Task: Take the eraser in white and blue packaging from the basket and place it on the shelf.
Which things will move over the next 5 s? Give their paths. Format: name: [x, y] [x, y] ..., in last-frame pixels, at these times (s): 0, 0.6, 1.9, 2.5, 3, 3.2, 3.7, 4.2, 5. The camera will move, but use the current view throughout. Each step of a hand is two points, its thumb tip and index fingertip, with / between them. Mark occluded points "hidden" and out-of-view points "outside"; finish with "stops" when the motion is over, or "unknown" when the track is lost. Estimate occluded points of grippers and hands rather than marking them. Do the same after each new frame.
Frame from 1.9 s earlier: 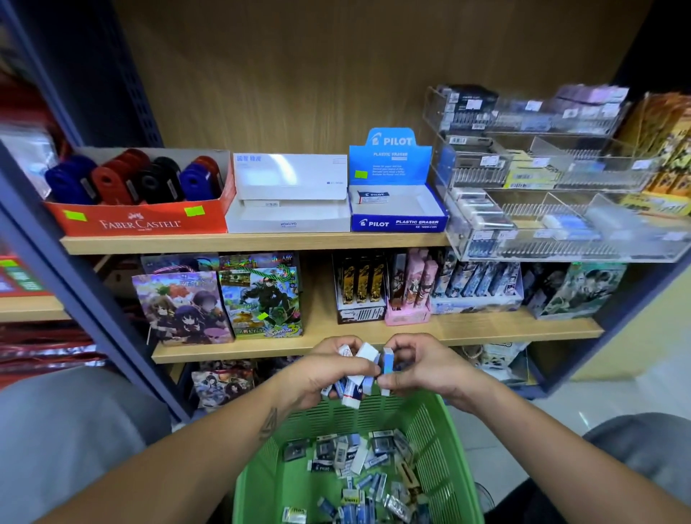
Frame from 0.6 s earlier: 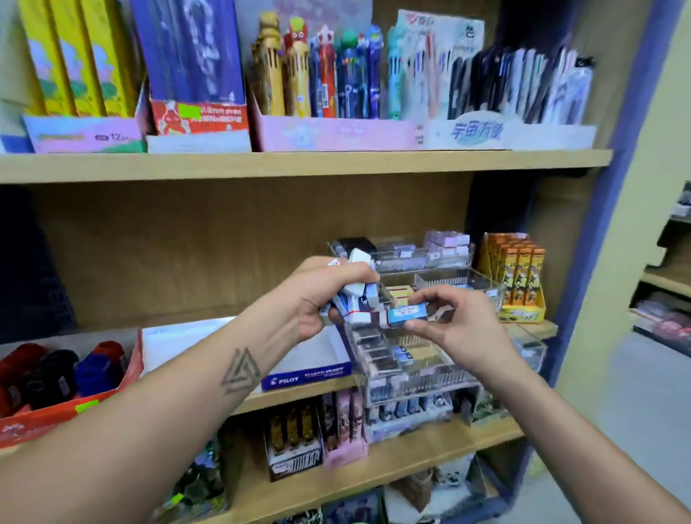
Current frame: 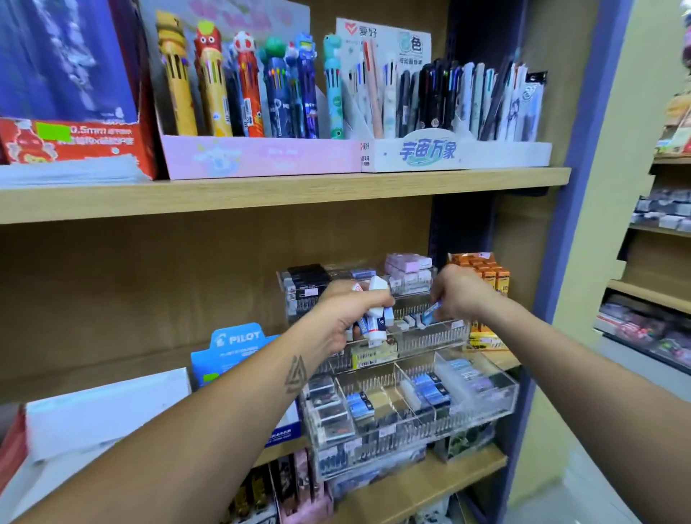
handful of white and blue erasers: [373, 313] [363, 307] [411, 369] [366, 358] [162, 394] [143, 413] [139, 431] [152, 427] [176, 418]
white and lavender eraser: hidden [380, 297] [466, 366] hidden hidden hidden hidden hidden hidden
navy and white Pilot eraser: hidden hidden hidden [384, 364] [252, 372] [234, 398] [223, 405] [216, 401] [216, 404]
small blue and white eraser: hidden hidden hidden hidden [172, 408] [152, 422] [146, 440] [162, 428] [212, 382]
left hand: [395, 303]/[385, 299] [379, 297]/[379, 291] [425, 344]/[419, 345] [372, 335]/[369, 338] [182, 372]/[177, 370] [161, 385]/[154, 388] [151, 397]/[145, 401] [166, 386]/[160, 397] [207, 403]/[208, 395]
right hand: [434, 318]/[433, 304] [401, 303]/[387, 298] [469, 362]/[461, 363] [388, 380]/[367, 335] [249, 390]/[250, 356] [226, 410]/[241, 384] [218, 411]/[238, 401] [221, 385]/[221, 386] [211, 382]/[212, 366]

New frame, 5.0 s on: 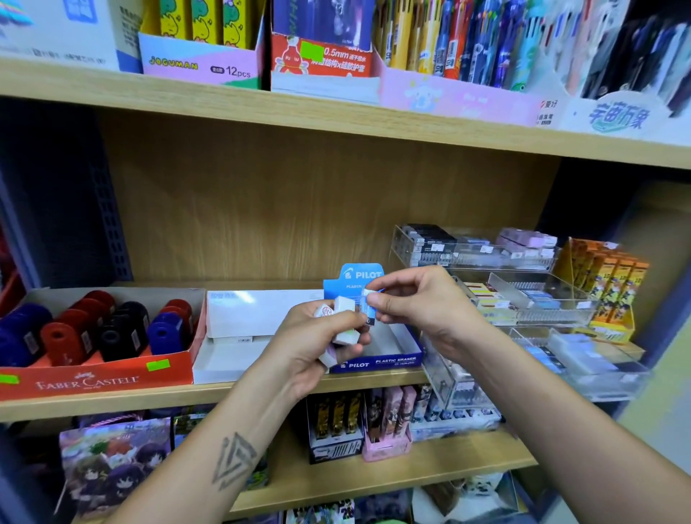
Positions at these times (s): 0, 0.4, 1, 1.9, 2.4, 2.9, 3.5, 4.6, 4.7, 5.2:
handful of white and blue erasers: [338, 326] [437, 323] [455, 333] [392, 314] [214, 291] [196, 304] [235, 319] [267, 336] [272, 337] [285, 331]
small blue and white eraser: [368, 304] [477, 299] [497, 366] hidden hidden hidden hidden hidden hidden hidden
white sleeved eraser: hidden hidden [470, 328] [404, 316] [278, 332] [243, 341] hidden hidden hidden hidden
navy and white Pilot eraser: hidden hidden hidden hidden [225, 283] [203, 298] [249, 306] [350, 337] [347, 341] hidden
pale purple sleeved eraser: hidden hidden hidden hidden hidden hidden hidden [257, 347] [262, 348] [279, 344]
small blue and white eraser: hidden hidden hidden hidden hidden hidden hidden [274, 326] [281, 327] [297, 313]
left hand: [366, 320]/[365, 314] [473, 303]/[466, 307] [474, 313]/[478, 326] [398, 290]/[397, 300] [221, 282]/[226, 279] [204, 296]/[209, 302] [261, 311]/[257, 310] [276, 329]/[282, 319] [281, 329]/[292, 319] [298, 314]/[305, 307]
right hand: [369, 303]/[368, 290] [465, 318]/[452, 281] [500, 375]/[488, 363] [415, 324]/[403, 305] [299, 333]/[283, 327] [243, 347]/[238, 347] [258, 333]/[257, 303] [357, 338]/[356, 330] [358, 342]/[354, 336] [300, 336]/[297, 312]

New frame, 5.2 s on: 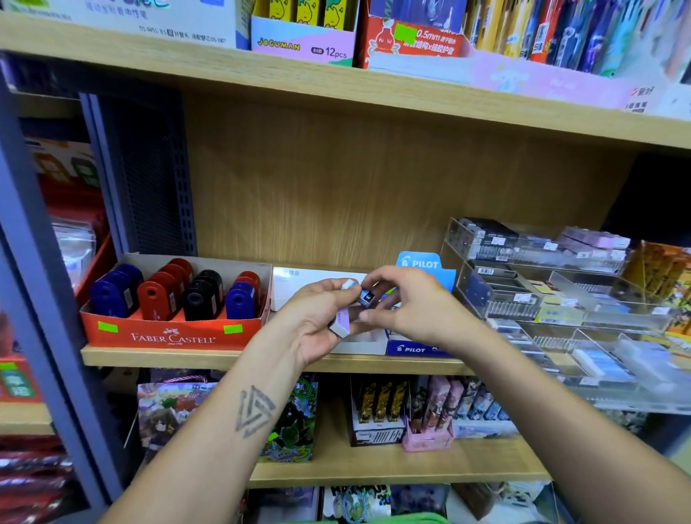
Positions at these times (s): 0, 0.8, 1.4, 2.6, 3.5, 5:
pale purple sleeved eraser: [341, 322] [387, 297] [526, 286] [673, 357] hidden hidden
small blue and white eraser: [361, 293] [357, 301] [487, 296] [635, 325] [567, 368] hidden
left hand: [361, 294]/[367, 288] [369, 277]/[368, 280] [515, 272]/[512, 284] [630, 346]/[636, 311] [531, 346]/[540, 349] outside
right hand: [364, 314]/[362, 291] [404, 308]/[396, 288] [542, 295]/[535, 283] [687, 348]/[664, 340] [581, 372]/[558, 359] outside

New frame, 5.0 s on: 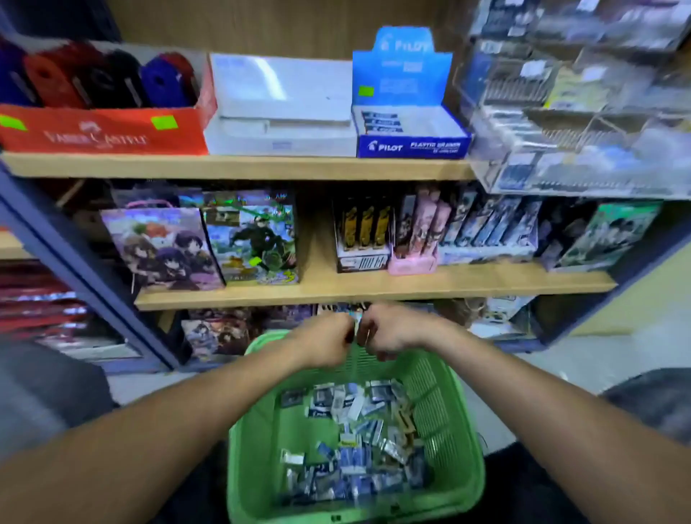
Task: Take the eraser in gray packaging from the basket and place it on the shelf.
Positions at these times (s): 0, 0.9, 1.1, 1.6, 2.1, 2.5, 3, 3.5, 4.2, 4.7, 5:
handful of gray, white and blue erasers: [343, 402] [343, 402] [333, 399] [330, 398] [335, 410] [343, 394] [349, 355] [327, 190] [171, 33] [204, 39] [247, 62]
white sleeved eraser: hidden hidden hidden hidden hidden [364, 388] [382, 345] [348, 144] [237, 130] hidden hidden
navy and white Pilot eraser: hidden hidden hidden hidden hidden hidden [370, 370] [365, 210] [307, 125] [266, 67] [307, 74]
pale blue Mono eraser: hidden hidden hidden hidden hidden [332, 377] [342, 336] [313, 161] outside [168, 1] [217, 25]
left hand: [339, 343]/[346, 345] [313, 431]/[303, 400] [334, 417]/[314, 399] [344, 385]/[335, 388] [342, 404]/[340, 391] [343, 396]/[348, 376] [359, 358]/[364, 340] [351, 184]/[357, 153] [199, 15]/outside [231, 23]/[222, 0] [267, 36]/[260, 23]
right hand: [376, 344]/[368, 350] [341, 414]/[361, 393] [335, 401]/[355, 395] [330, 404]/[325, 397] [350, 415]/[339, 396] [366, 389]/[350, 377] [387, 353]/[378, 338] [373, 132]/[364, 123] [252, 127]/[261, 124] [274, 112]/[259, 89] [297, 97]/[293, 59]

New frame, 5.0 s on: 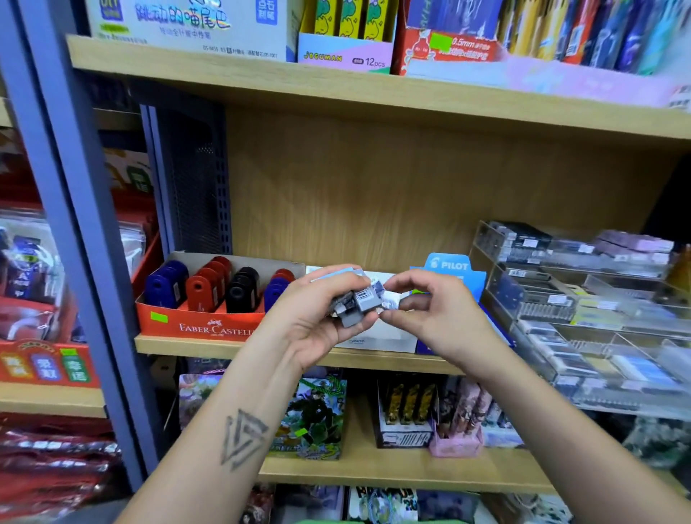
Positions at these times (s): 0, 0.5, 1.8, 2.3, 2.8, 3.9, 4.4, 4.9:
handful of gray, white and blue erasers: [354, 298] [390, 301] [398, 319] [399, 319] [400, 320] [388, 310] [390, 313] [390, 317]
navy and white Pilot eraser: [391, 300] [446, 329] [467, 333] [453, 336] [438, 336] stops
pale blue Mono eraser: [337, 274] hidden hidden hidden hidden [388, 300] [391, 306] [392, 315]
gray sleeved eraser: hidden hidden hidden hidden hidden [426, 284] [415, 281] [395, 289]
left hand: [371, 284]/[365, 273] [406, 290]/[398, 281] [419, 303]/[411, 290] [418, 305]/[412, 292] [419, 306]/[411, 295] [392, 292]/[407, 294] [401, 294]/[416, 298] [402, 274]/[417, 297]
right hand: [383, 317]/[384, 294] [457, 333]/[454, 322] [480, 335]/[472, 327] [474, 338]/[461, 330] [451, 325]/[448, 324] [437, 284]/[436, 278] [426, 285]/[429, 278] [404, 305]/[406, 302]

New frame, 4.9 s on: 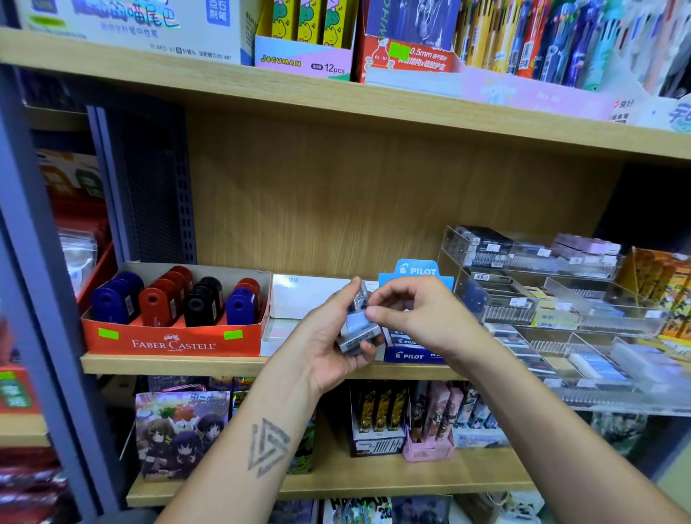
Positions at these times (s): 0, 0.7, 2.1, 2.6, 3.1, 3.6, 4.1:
handful of gray, white and blue erasers: [357, 324] [450, 304] [617, 338] [617, 330] [555, 276] [512, 213] [489, 223]
pale blue Mono eraser: [358, 323] [488, 311] [670, 376] [665, 374] [674, 377] stops
gray sleeved eraser: [362, 296] [452, 285] [630, 327] [634, 320] [604, 275] [549, 222] [532, 241]
left hand: [368, 281]/[384, 303] [481, 296]/[469, 293] [637, 327]/[635, 343] [635, 335]/[629, 339] [585, 277]/[574, 283] [523, 205]/[527, 212] [498, 216]/[496, 213]
right hand: [370, 312]/[372, 309] [509, 327]/[509, 302] outside outside/[674, 351] [616, 272]/[614, 276] [553, 230]/[552, 221] [535, 244]/[527, 240]

